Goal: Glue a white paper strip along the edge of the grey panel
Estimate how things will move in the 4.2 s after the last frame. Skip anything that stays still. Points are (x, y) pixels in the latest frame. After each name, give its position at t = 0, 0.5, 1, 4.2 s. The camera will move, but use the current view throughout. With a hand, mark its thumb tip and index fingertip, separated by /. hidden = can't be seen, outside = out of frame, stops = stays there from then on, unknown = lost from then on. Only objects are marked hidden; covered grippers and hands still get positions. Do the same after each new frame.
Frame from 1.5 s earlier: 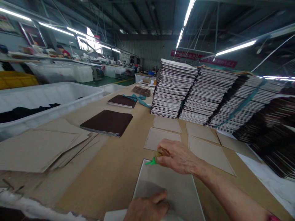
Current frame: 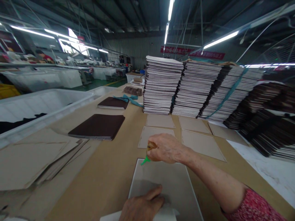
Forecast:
glue bottle with green nozzle: (152, 149) (182, 150) (202, 157) (241, 161)
bundle of white paper strips: (164, 214) (163, 216) (164, 216) (152, 183)
left hand: (157, 218)/(164, 205) outside/(166, 205) outside/(164, 203) (165, 201)/(156, 202)
right hand: (151, 154)/(156, 152) (180, 153)/(185, 154) (201, 156)/(203, 158) (175, 184)/(179, 194)

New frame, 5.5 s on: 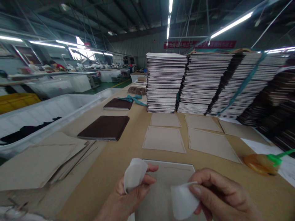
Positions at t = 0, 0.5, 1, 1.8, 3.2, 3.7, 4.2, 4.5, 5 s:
bundle of white paper strips: (135, 174) (138, 184) (136, 165) (140, 159) hidden hidden (142, 162) (131, 155) (157, 202)
single white paper strip: hidden (174, 199) (169, 181) (169, 170) (167, 171) (166, 171) (167, 168) stops
left hand: (152, 186)/(151, 185) (147, 209)/(139, 200) (145, 170)/(141, 175) (146, 163)/(143, 167) unknown

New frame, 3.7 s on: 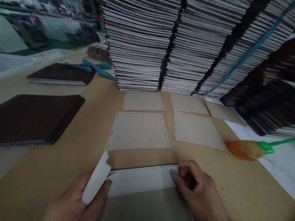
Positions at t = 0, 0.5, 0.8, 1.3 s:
bundle of white paper strips: hidden (102, 177) (70, 180) outside
right hand: (176, 174)/(178, 174) (176, 175)/(176, 183) (181, 177)/(178, 181) (143, 211)/(122, 196)

